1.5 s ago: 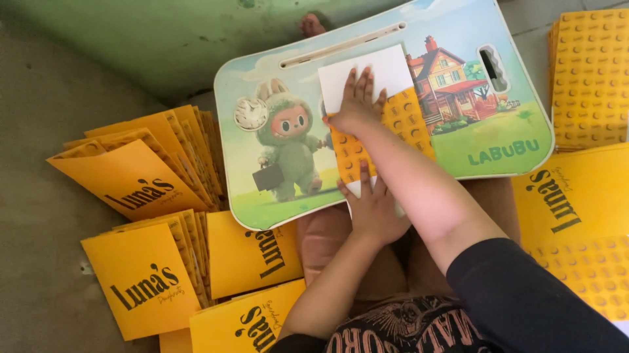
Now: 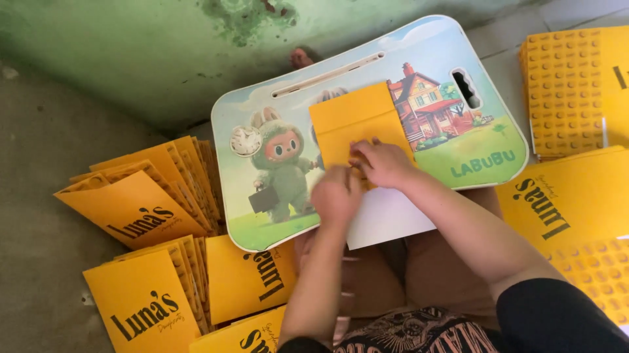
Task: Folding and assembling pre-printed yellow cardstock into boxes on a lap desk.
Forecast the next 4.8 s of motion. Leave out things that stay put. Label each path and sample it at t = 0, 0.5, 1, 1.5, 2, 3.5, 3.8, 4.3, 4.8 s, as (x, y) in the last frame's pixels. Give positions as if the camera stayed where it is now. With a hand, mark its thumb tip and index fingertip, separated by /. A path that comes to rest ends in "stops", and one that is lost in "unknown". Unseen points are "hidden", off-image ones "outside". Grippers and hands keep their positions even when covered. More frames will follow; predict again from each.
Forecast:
left hand: (354, 176)/(349, 175) (346, 189)/(331, 136) (351, 157)/(328, 136) (350, 152)/(331, 133) (327, 139)/(344, 139) (365, 162)/(338, 143) (369, 165)/(357, 148) (369, 164)/(347, 145) (350, 174)/(330, 154)
right hand: (357, 162)/(355, 150) (324, 160)/(331, 121) (368, 143)/(384, 104) (371, 235)/(366, 226) (353, 159)/(360, 155) (387, 165)/(402, 132) (392, 166)/(395, 137) (367, 164)/(374, 126) (354, 196)/(356, 157)

